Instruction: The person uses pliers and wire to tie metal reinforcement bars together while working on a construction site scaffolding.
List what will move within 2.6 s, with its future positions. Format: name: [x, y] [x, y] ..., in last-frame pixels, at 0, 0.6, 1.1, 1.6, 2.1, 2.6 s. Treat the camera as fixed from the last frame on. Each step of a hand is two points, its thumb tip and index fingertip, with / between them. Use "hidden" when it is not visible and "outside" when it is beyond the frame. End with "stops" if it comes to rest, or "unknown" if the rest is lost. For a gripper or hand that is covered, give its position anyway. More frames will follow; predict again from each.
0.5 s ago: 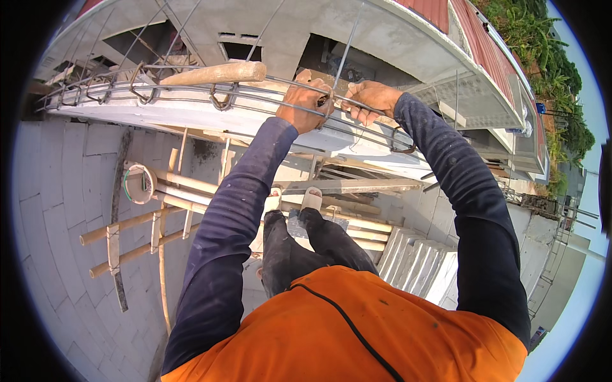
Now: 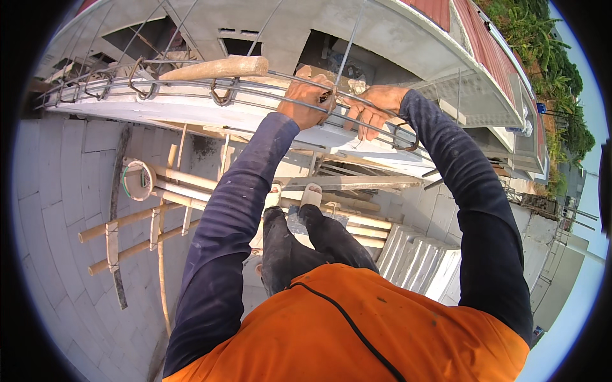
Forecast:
thin metal tie wire: [346, 95] [357, 119] [362, 116] [365, 121] [345, 77] [365, 43]
right hand: [347, 99]/[354, 120] [346, 150]/[353, 144] [354, 144]/[349, 150] [389, 140]/[388, 140] [357, 64]/[361, 75] [397, 22]/[399, 5]

